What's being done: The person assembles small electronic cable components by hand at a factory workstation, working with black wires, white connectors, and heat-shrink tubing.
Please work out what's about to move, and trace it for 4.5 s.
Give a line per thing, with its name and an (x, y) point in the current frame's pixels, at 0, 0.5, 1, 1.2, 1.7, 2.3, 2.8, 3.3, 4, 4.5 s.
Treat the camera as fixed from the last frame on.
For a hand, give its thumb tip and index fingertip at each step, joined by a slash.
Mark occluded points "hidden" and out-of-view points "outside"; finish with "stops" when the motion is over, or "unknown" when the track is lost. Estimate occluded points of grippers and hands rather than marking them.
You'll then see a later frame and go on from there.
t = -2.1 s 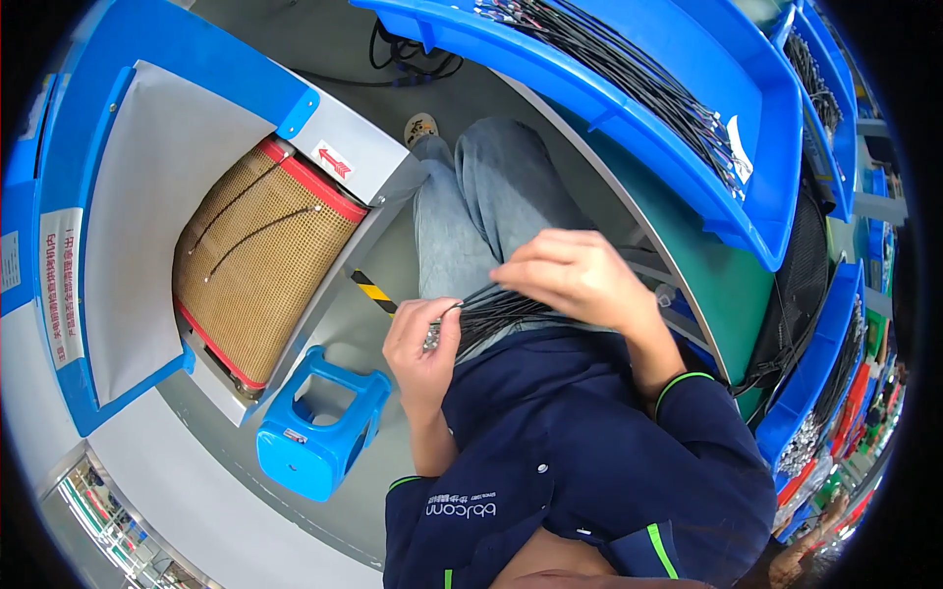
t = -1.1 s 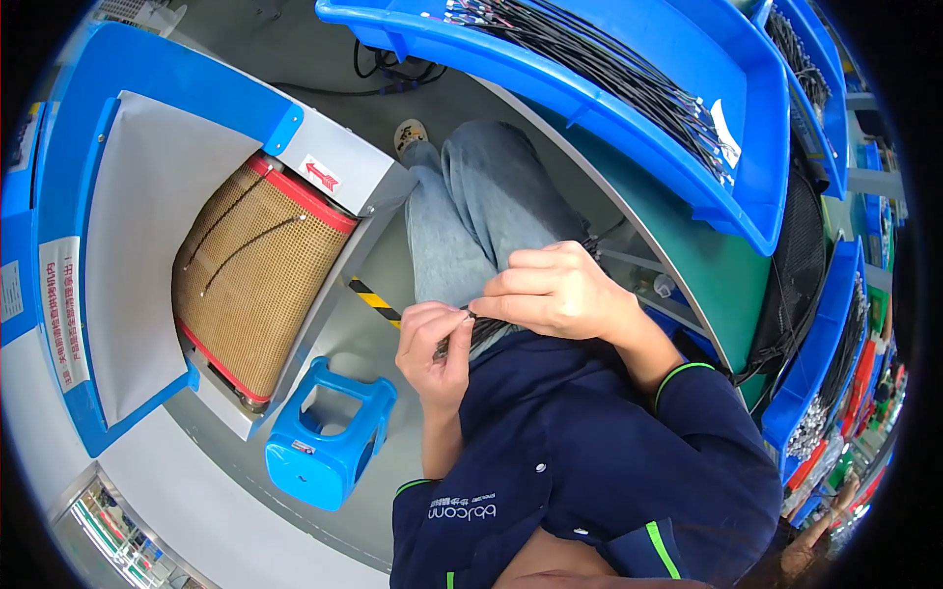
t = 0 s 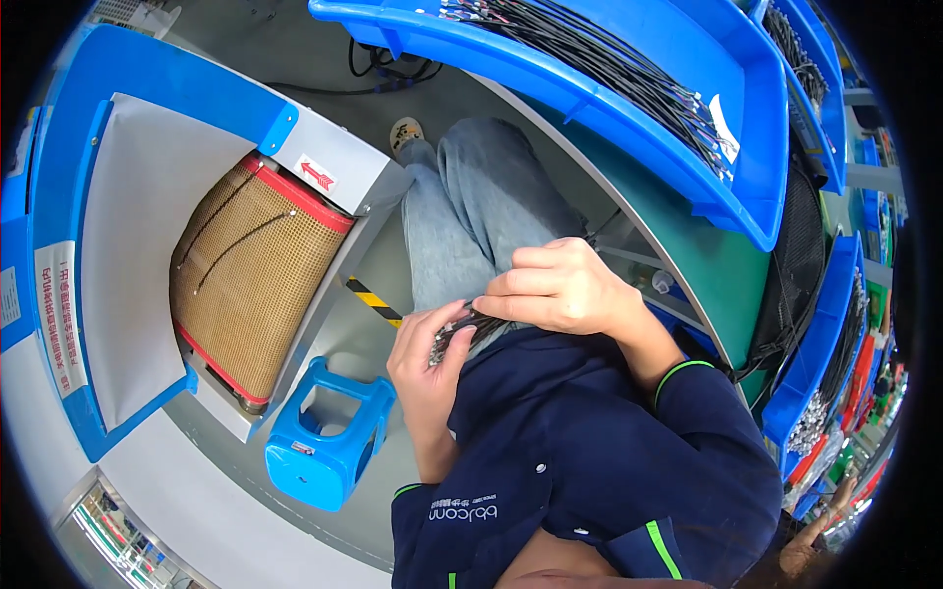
black cable with white connectors: (474, 308) (475, 312) (479, 311) (478, 311) (475, 306) (475, 309) (477, 305) (461, 213) (494, 214) (504, 236)
left hand: (466, 324)/(456, 306) (470, 322)/(461, 314) (467, 316)/(463, 307) (466, 317)/(463, 310) (465, 310)/(460, 300) (467, 312)/(465, 305) (467, 316)/(462, 304) (461, 313)/(452, 299) (469, 305)/(462, 294) (451, 311)/(452, 305)
right hand: (510, 310)/(491, 297) (509, 316)/(489, 304) (508, 310)/(495, 301) (507, 311)/(491, 301) (506, 306)/(490, 293) (506, 309)/(490, 298) (512, 302)/(495, 291) (485, 314)/(478, 297) (488, 306)/(492, 294) (487, 299)/(484, 282)

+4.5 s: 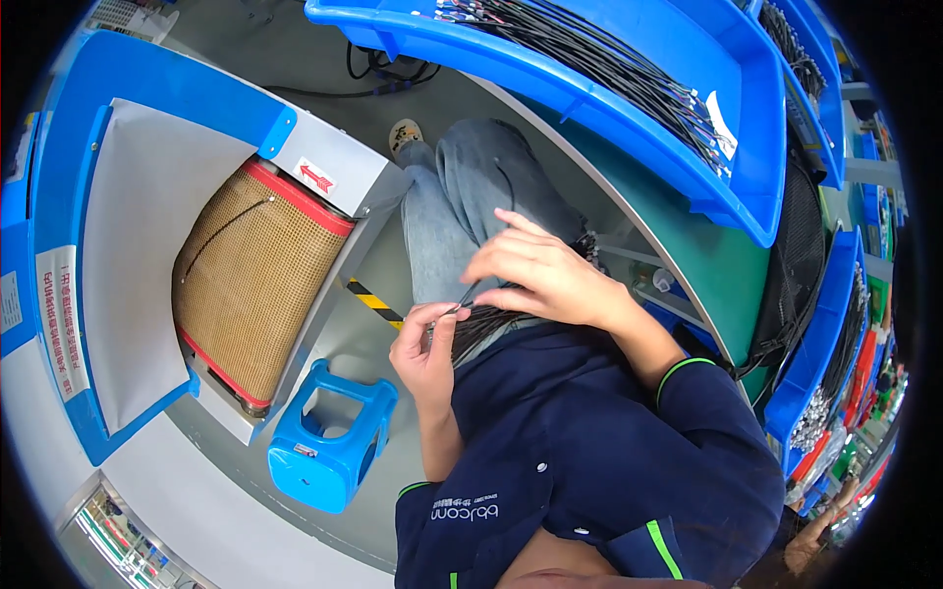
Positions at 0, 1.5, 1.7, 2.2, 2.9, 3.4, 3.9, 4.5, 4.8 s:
black cable with white connectors: (502, 236) (534, 280) (511, 289) (497, 299) (476, 299) (432, 266) (428, 267) (416, 285) (412, 283)
left hand: (451, 311)/(452, 305) (461, 308)/(457, 300) (456, 312)/(447, 306) (456, 317)/(452, 310) (444, 314)/(439, 306) (345, 336)/(339, 332) (335, 347)/(329, 344) (326, 360)/(321, 359) (320, 365)/(314, 366)
right hand: (486, 298)/(483, 282) (508, 302)/(491, 292) (501, 301)/(490, 292) (495, 306)/(494, 296) (500, 303)/(485, 291) (547, 231)/(546, 219) (544, 233)/(543, 222) (548, 250)/(532, 237) (529, 242)/(522, 226)

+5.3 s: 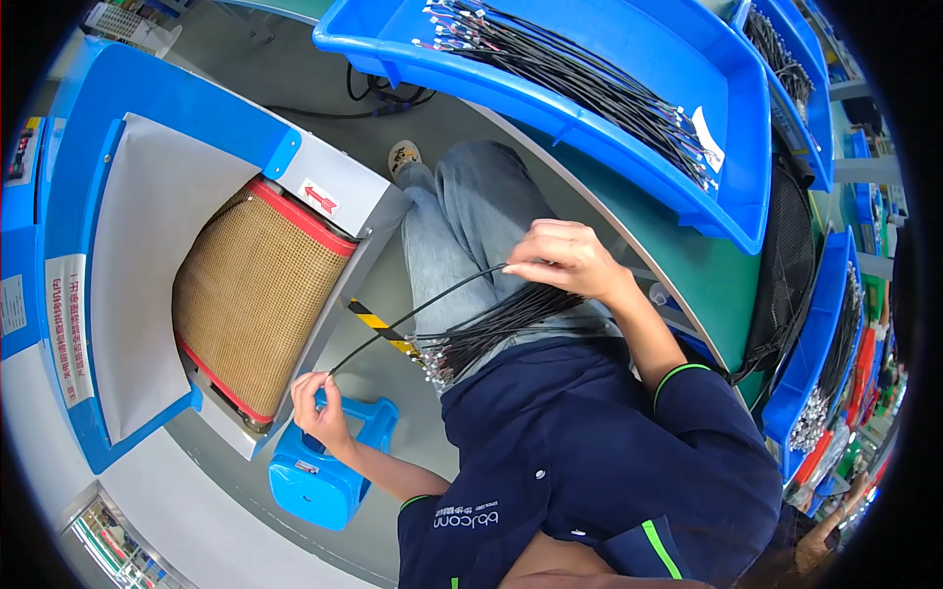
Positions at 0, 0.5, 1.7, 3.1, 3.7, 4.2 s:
black cable with white connectors: (414, 311) (316, 302) (242, 260) stops
black cable with white connectors: hidden hidden hidden (456, 283) (507, 255) (514, 255)
left hand: (328, 375)/(324, 374) (243, 370)/(237, 369) (352, 335)/(349, 318) (416, 314)/(406, 301) (435, 313)/(429, 309) (436, 311)/(433, 299)
right hand: (512, 271)/(515, 260) (376, 270)/(367, 263) (429, 312)/(427, 305) (455, 290)/(451, 281) (455, 306)/(450, 299) (454, 304)/(454, 294)

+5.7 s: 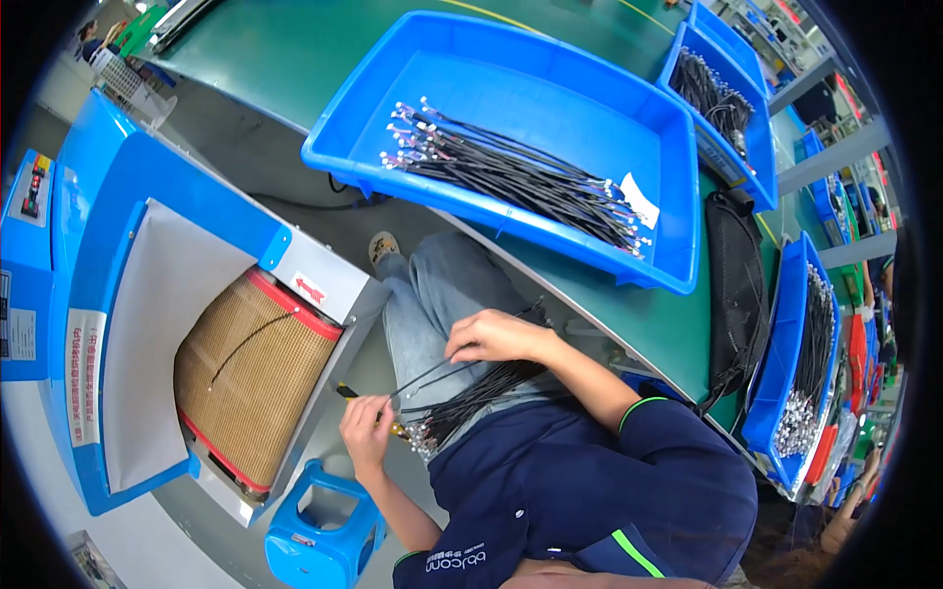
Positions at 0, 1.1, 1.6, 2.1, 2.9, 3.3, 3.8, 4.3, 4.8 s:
black cable with white connectors: (435, 367) (430, 363) (422, 370) (403, 379) (405, 382) (403, 378) (412, 382) stops
left hand: (388, 402)/(384, 399) (371, 416)/(368, 412) (386, 414)/(382, 410) (414, 410)/(409, 405) (359, 429)/(354, 429) (363, 432)/(357, 431) (365, 431)/(361, 431) (353, 441)/(349, 441) (352, 442)/(347, 440)
right hand: (459, 361)/(452, 353) (479, 332)/(474, 326) (445, 352)/(440, 344) (411, 371)/(398, 360) (438, 350)/(436, 342) (443, 336)/(425, 329) (453, 333)/(441, 330) (457, 358)/(445, 350) (455, 351)/(443, 340)

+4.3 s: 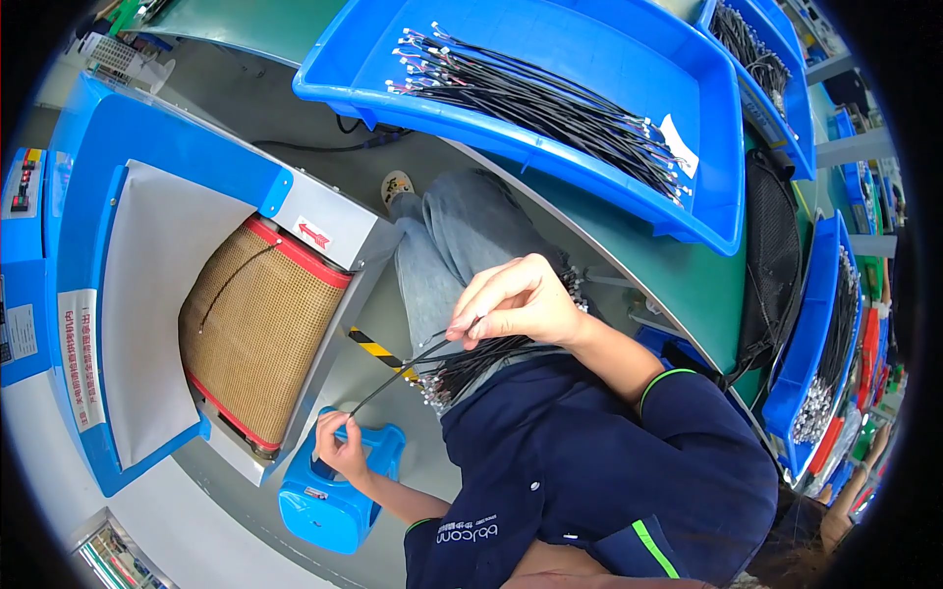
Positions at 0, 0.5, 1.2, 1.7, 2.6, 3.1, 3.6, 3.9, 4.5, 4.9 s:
black cable with white connectors: (413, 362) (413, 358) (415, 361) (419, 362) (420, 380) (380, 403) (379, 389) (373, 384) (361, 389) (358, 380)
left hand: (350, 414)/(345, 414) (349, 414)/(343, 414) (350, 413)/(347, 411) (354, 411)/(349, 411) (370, 386)/(346, 380) (376, 392)/(351, 403) (370, 374)/(354, 374) (344, 370)/(320, 361) (350, 379)/(327, 383) (328, 379)/(305, 383)
right hand: (476, 334)/(460, 324) (474, 324)/(457, 308) (484, 325)/(467, 314) (486, 327)/(472, 315) (423, 349)/(408, 326) (387, 400)/(373, 384) (384, 384)/(369, 371) (381, 381)/(362, 367) (360, 396)/(348, 379) (339, 399)/(325, 377)

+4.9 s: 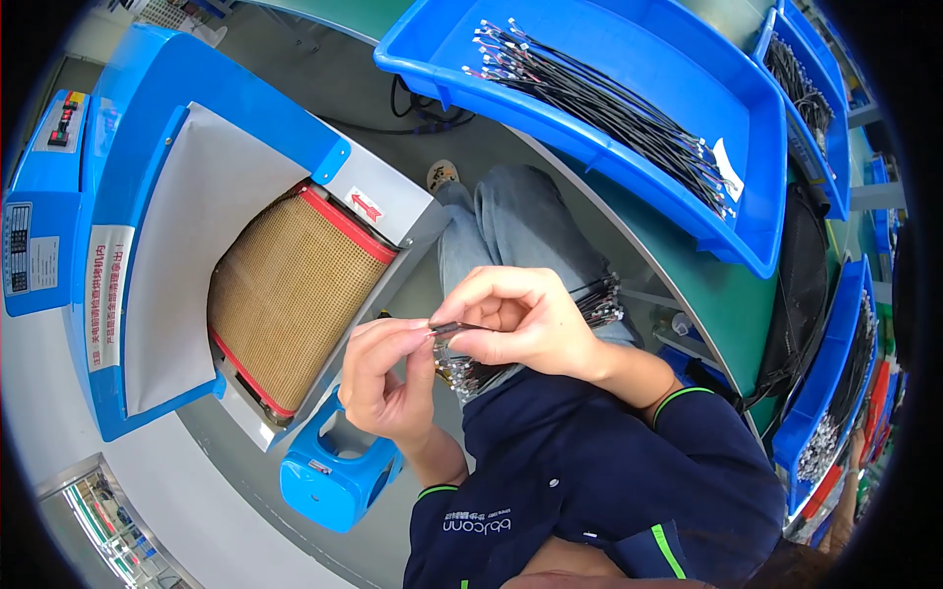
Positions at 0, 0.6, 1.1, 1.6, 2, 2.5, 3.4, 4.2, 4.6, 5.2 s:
black cable with white connectors: (474, 328) (489, 321) (486, 323) (501, 317) (508, 309) (513, 305) (518, 303) (528, 285) stops
left hand: (436, 327)/(417, 327) (422, 339)/(402, 339) (440, 338)/(417, 329) (452, 345)/(434, 340) (429, 334)/(411, 328) (439, 330)/(430, 320) (440, 329)/(436, 322) (446, 326)/(445, 317) stops
right hand: (452, 346)/(442, 322) (447, 357)/(439, 334) (457, 345)/(449, 331) (466, 350)/(457, 335) (477, 329)/(470, 315) (481, 321)/(474, 309) (484, 319)/(481, 309) (484, 316)/(480, 308) stops

